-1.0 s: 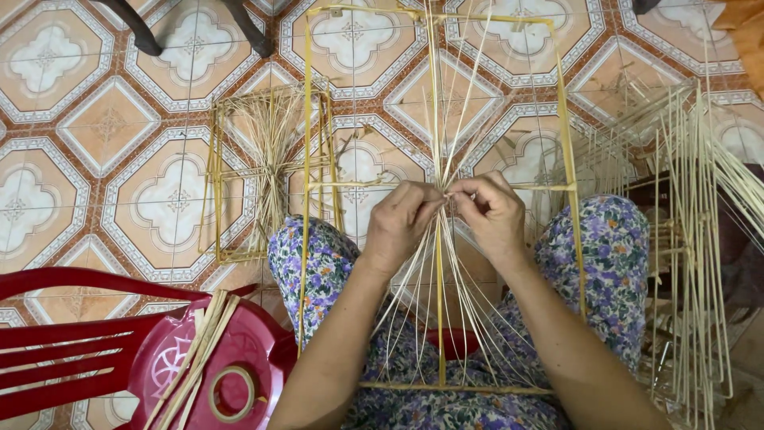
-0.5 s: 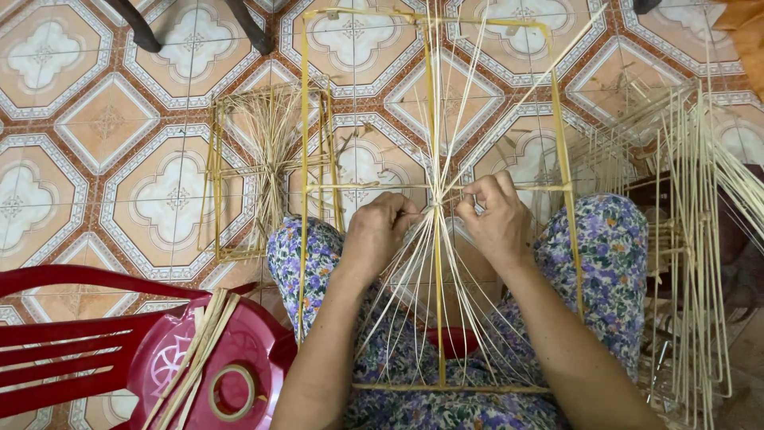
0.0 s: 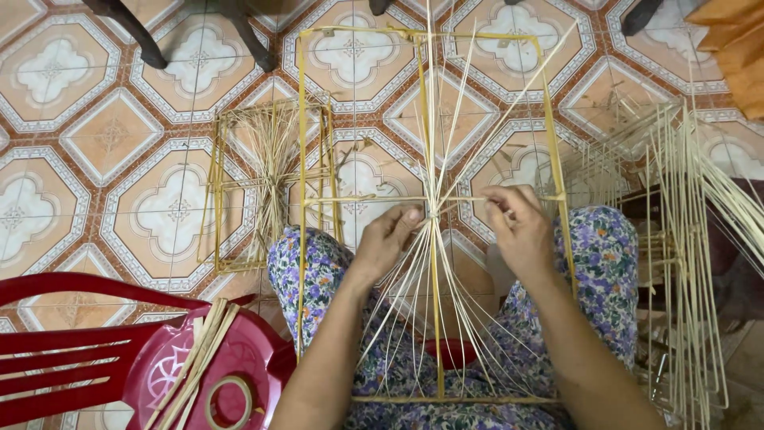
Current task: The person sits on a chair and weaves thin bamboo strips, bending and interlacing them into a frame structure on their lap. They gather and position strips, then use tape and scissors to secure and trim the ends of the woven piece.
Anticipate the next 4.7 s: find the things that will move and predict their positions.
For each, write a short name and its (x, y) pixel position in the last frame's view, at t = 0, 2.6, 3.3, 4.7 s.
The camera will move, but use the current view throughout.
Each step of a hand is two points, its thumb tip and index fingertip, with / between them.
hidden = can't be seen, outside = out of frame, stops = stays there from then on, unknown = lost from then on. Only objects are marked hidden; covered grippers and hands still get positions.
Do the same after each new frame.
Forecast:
yellow-taped frame with tied bamboo strips: (432, 205) (156, 96) (269, 201) (269, 201)
left hand: (416, 216)/(419, 210) outside (276, 234)/(273, 233) (418, 217)/(423, 207)
right hand: (486, 207)/(484, 198) (461, 167)/(452, 162) (517, 161)/(509, 153) outside

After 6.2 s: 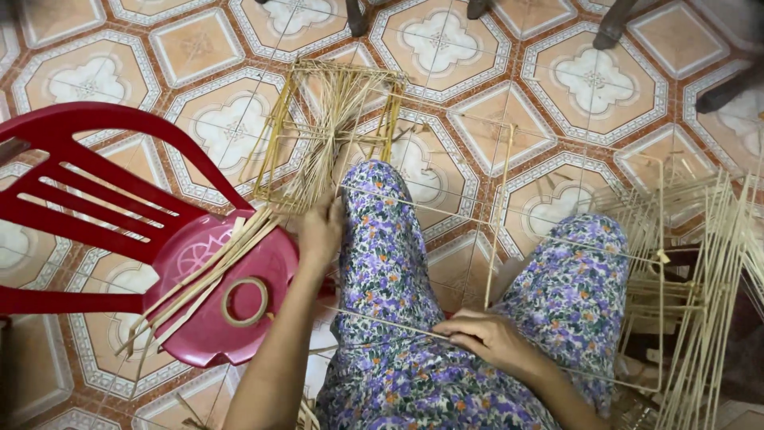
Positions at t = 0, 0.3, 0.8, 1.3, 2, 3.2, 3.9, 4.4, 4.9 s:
bare rectangular frame with crossbars: (497, 225) (503, 233) (525, 231) (525, 231) (525, 231) (525, 231) (512, 240) (513, 237) (514, 232)
roll of yellow tape: (245, 301) (245, 301) (261, 282) (214, 261) (514, 237) (478, 262) (413, 221) (417, 218) (679, 256)
left hand: (338, 200)/(334, 189) (337, 218)/(332, 204) (280, 279)/(251, 267) (219, 263)/(222, 266) (483, 218)/(495, 228) (436, 241)/(434, 241) (336, 192)/(335, 191) (340, 191)/(347, 201) (336, 195)/(335, 216)
right hand: (449, 341)/(438, 333) (521, 277)/(510, 261) (561, 252)/(556, 239) (585, 245)/(579, 235) (497, 292)/(517, 246) (494, 275)/(484, 271) (424, 212)/(417, 219) (424, 209)/(416, 222) (684, 249)/(673, 240)

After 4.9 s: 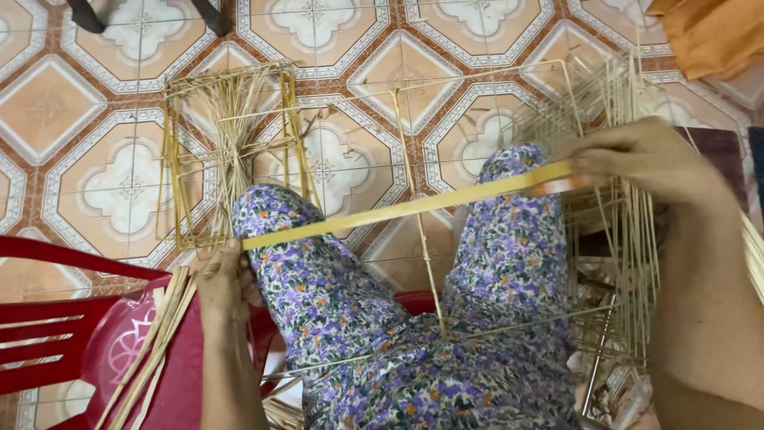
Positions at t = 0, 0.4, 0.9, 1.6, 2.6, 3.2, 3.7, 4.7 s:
bare rectangular frame with crossbars: (417, 209) (427, 213) (426, 214) (421, 210) (401, 217) (375, 173) (427, 219) (400, 247)
roll of yellow tape: (567, 174) (645, 176) (629, 182) (614, 178) (593, 183) (628, 196) (647, 277) (469, 252)
left hand: (231, 240)/(240, 262) (238, 239)/(245, 257) (238, 240)/(244, 261) (394, 220)/(394, 212) (500, 204)/(499, 180) (596, 188)/(582, 182) (542, 302)/(535, 298) (421, 239)/(421, 236)
right hand: (571, 164)/(562, 157) (621, 175)/(631, 166) (600, 182)/(617, 183) (599, 184)/(609, 182) (579, 181)/(590, 180) (642, 190)/(634, 194) (632, 263)/(616, 232) (476, 246)/(480, 242)

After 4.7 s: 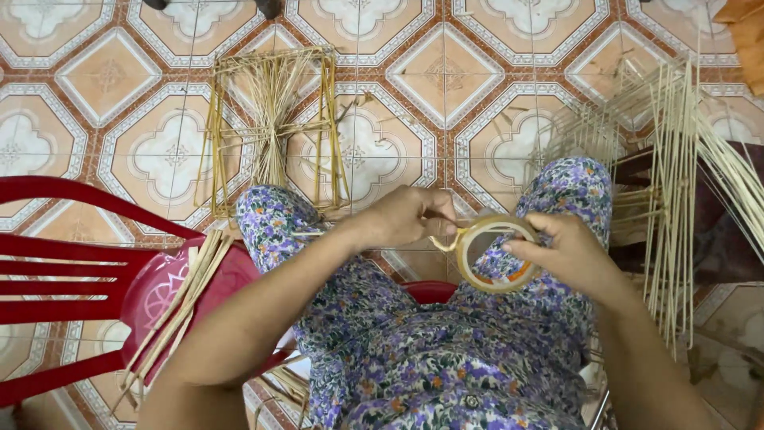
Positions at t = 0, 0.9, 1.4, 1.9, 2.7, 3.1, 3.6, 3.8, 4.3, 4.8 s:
bare rectangular frame with crossbars: (430, 239) (418, 226) (422, 221) (428, 224) (432, 223) (429, 221) (406, 218) (366, 202) (387, 207) (430, 203)
roll of yellow tape: (498, 253) (492, 228) (500, 222) (659, 244) (636, 237) (611, 234) (600, 232) (614, 187) (282, 72) (320, 162)
left hand: (451, 235)/(450, 232) (439, 211)/(448, 202) (445, 202)/(446, 201) (441, 207)/(446, 205) (450, 214)/(442, 208) (480, 216)/(505, 202) (572, 225)/(543, 229) (558, 179)/(534, 193) (140, 134)/(181, 165) (272, 175)/(282, 187)
right hand: (506, 248)/(510, 245) (500, 219)/(503, 223) (524, 221)/(508, 229) (646, 243)/(639, 234) (619, 231)/(618, 225) (598, 228)/(604, 222) (614, 226)/(611, 232) (695, 202)/(625, 189) (385, 147)/(392, 134) (340, 182)/(331, 172)

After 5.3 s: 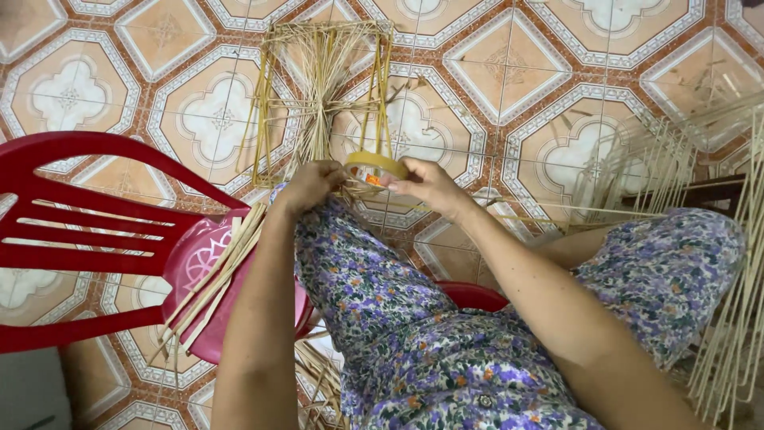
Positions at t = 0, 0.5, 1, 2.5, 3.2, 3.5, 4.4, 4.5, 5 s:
bare rectangular frame with crossbars: (507, 211) (509, 217) (517, 206) (496, 209) (492, 206) (493, 204) (487, 204) (482, 200) (466, 205)
roll of yellow tape: (376, 171) (377, 189) (383, 185) (674, 205) (667, 200) (662, 203) (652, 206) (651, 206) (628, 205)
left hand: (343, 174)/(344, 180) (348, 201)/(348, 195) (348, 191)/(348, 188) (347, 195)/(342, 192) (348, 191)/(343, 189) (350, 191)/(344, 187) (480, 197)/(454, 201) (497, 188)/(478, 181) (591, 205)/(589, 204)
right hand: (391, 187)/(385, 180) (390, 205)/(387, 195) (395, 196)/(397, 188) (653, 194)/(666, 199) (647, 189)/(669, 195) (644, 190)/(664, 199) (643, 191)/(653, 202) (642, 191)/(652, 203) (625, 190)/(633, 200)

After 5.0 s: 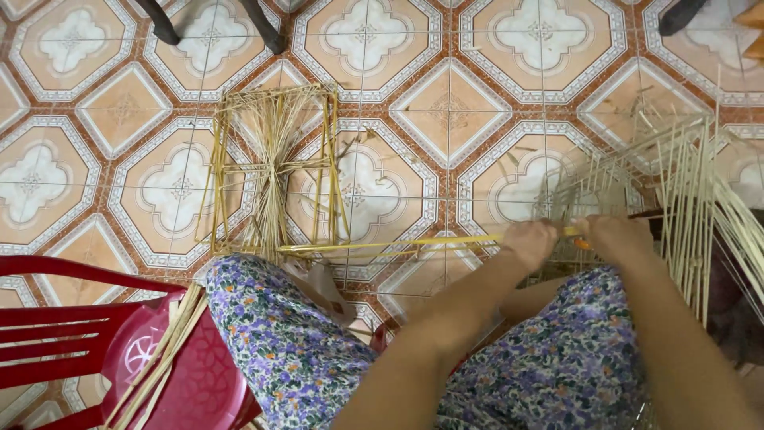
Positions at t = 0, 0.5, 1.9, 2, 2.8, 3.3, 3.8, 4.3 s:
bare rectangular frame with crossbars: (424, 245) (418, 267) (408, 313) (405, 314) (454, 297) (451, 284) (449, 290) (453, 282)
roll of yellow tape: (585, 235) (646, 257) (385, 303) (487, 285) (673, 292) (659, 286) (648, 289) (640, 285)
left hand: (545, 240)/(544, 237) (583, 265)/(579, 281) (305, 283)/(315, 272) (303, 281)/(312, 276) (301, 269)/(310, 273) (319, 282)/(326, 271) (454, 285)/(446, 276) (466, 273)/(460, 267)
right hand: (579, 221)/(591, 229) (657, 261)/(652, 257) (401, 297)/(390, 290) (504, 278)/(488, 265) (660, 282)/(659, 273) (640, 278)/(648, 271) (631, 283)/(641, 276) (626, 281)/(638, 276)

